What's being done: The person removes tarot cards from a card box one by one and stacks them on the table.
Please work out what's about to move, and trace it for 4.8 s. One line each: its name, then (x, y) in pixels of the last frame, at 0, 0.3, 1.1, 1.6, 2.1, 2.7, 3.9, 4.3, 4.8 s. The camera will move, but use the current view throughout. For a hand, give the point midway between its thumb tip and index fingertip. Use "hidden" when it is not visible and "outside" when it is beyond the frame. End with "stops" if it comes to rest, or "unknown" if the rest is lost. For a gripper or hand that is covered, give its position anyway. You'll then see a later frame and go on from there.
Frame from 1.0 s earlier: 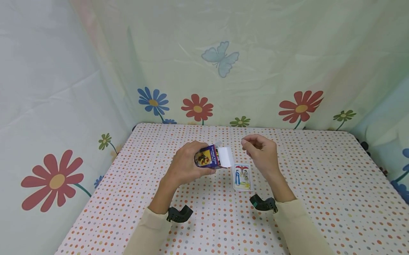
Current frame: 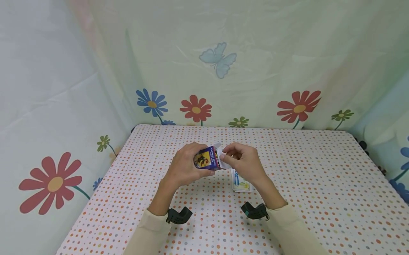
tarot card with blue and white picture: hidden hidden hidden hidden (215, 156) (219, 157) (226, 156) (231, 159) (235, 167)
right hand: (231, 155) (228, 158) (227, 163) (226, 164) (227, 164) (231, 161) (246, 155) (251, 154) (253, 155)

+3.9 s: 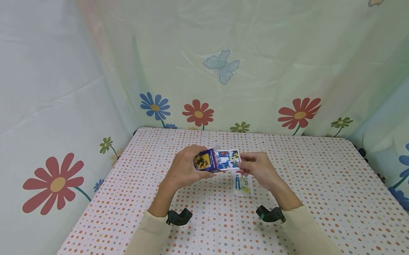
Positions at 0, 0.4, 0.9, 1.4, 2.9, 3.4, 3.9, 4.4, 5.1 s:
tarot card with blue and white picture: (228, 159) (232, 163) (236, 170) (240, 176) (242, 182) (241, 185) stops
right hand: (247, 159) (252, 158) (254, 159) (255, 162) (253, 169) (252, 165) (250, 157) (250, 150) (239, 150)

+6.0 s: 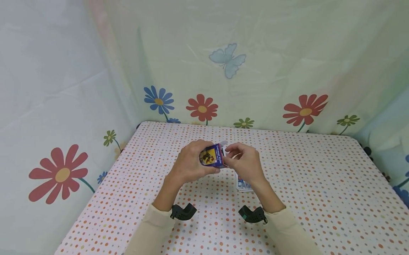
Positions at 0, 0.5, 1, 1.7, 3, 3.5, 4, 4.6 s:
tarot card with red figure: hidden hidden (224, 153) (229, 157) (233, 155) (234, 153) (239, 152) (244, 158)
right hand: (234, 155) (233, 160) (234, 161) (239, 160) (250, 154) (252, 152) (260, 147) (259, 147)

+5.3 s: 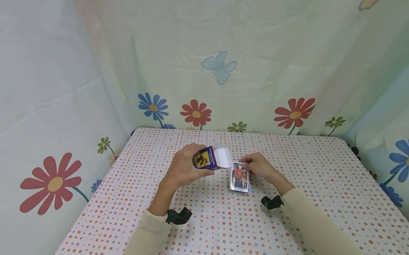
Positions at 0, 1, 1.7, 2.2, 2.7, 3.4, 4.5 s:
tarot card with red figure: (240, 177) (240, 180) (241, 183) (240, 184) (240, 184) (240, 186) (239, 178)
right hand: (250, 164) (251, 170) (249, 167) (244, 168) (243, 166) (244, 172) (246, 177)

